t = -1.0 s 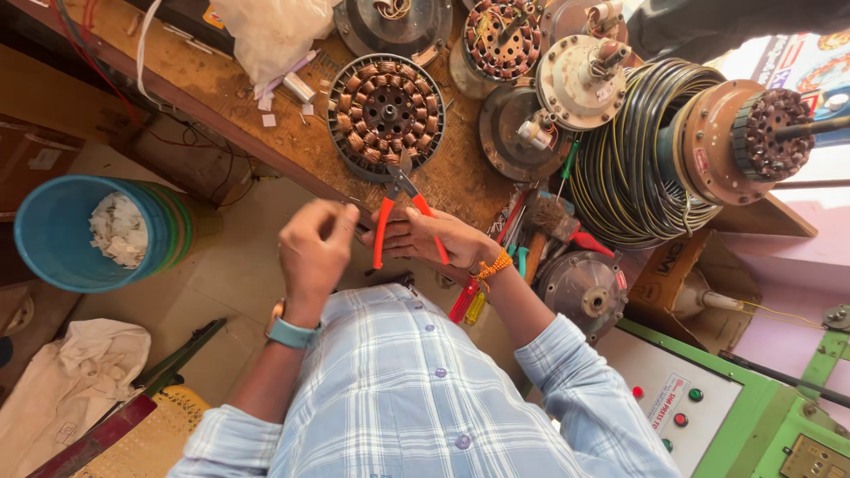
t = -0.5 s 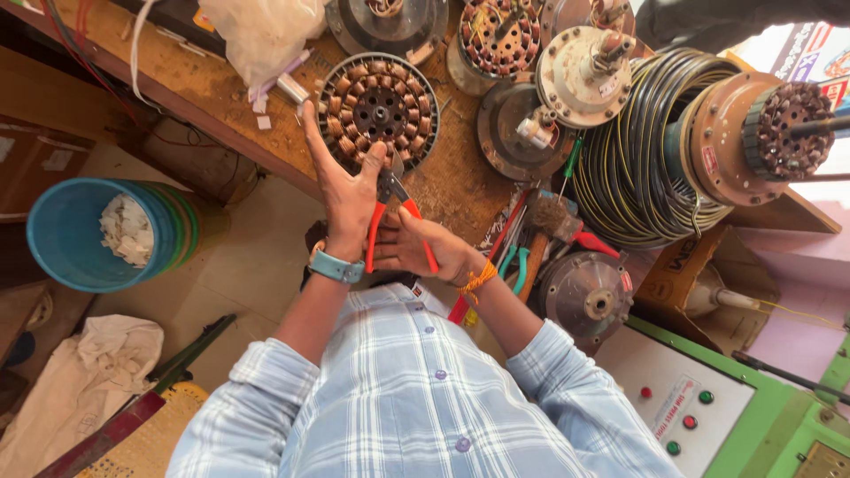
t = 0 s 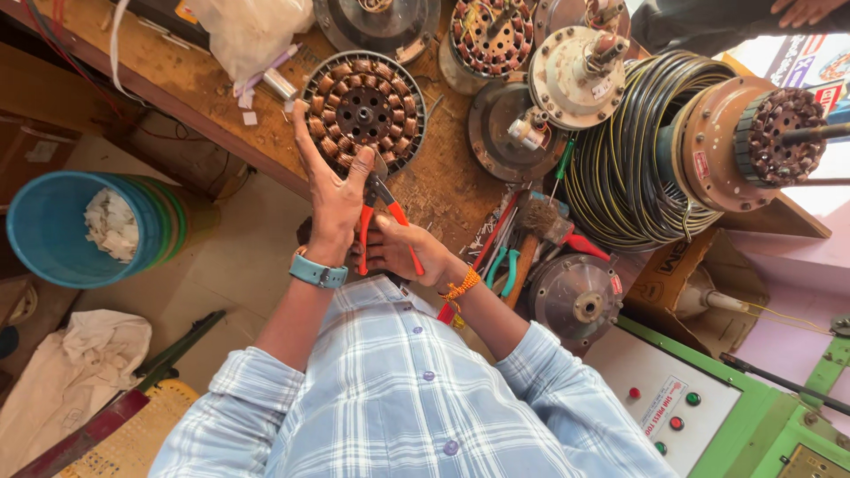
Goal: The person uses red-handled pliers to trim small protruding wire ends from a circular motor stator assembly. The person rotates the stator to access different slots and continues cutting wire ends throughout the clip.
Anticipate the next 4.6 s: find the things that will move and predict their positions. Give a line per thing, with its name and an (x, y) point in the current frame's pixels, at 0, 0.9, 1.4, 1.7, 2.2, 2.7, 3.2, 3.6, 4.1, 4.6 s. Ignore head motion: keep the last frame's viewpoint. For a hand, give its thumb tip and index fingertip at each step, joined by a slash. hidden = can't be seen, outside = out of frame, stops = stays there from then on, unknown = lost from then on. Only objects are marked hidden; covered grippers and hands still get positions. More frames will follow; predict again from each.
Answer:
red-handled pliers: (381, 208) (541, 242) (501, 206) (506, 243) (520, 257) (441, 226) (409, 195) (403, 210) stops
left hand: (375, 147)/(297, 100) (354, 164)/(283, 109) (360, 171)/(354, 67) (379, 166)/(389, 55) (346, 171)/(400, 78) (392, 223)/(402, 212) (386, 208)/(384, 237) (369, 209)/(376, 239) (375, 209)/(385, 237) (370, 207)/(382, 232)
right hand: (384, 216)/(350, 224) (518, 244)/(514, 258) (477, 212)/(469, 218) (489, 232)/(481, 236) (493, 251)/(487, 245) (437, 232)/(405, 228) (425, 208)/(418, 199) (415, 234)/(415, 204) (428, 237)/(414, 217) (423, 239)/(413, 218)

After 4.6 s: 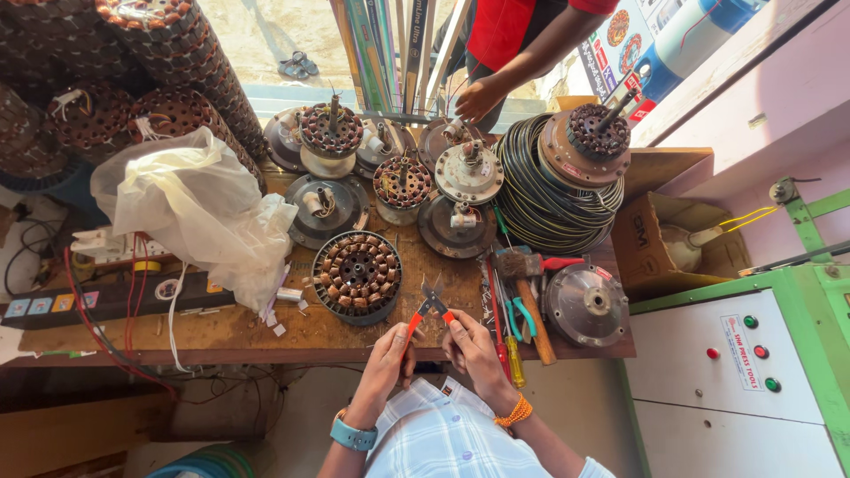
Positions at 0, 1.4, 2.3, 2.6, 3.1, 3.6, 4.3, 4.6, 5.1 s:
red-handled pliers: (432, 313) (399, 337) (385, 328) stops
left hand: (404, 327)/(422, 340) (376, 300)/(330, 252) stops
right hand: (453, 322)/(437, 314) (426, 332)/(409, 336) (412, 327)/(394, 336) (407, 326)/(394, 329) (404, 338)/(399, 344) (414, 323)/(406, 319) (405, 323)/(402, 325) stops

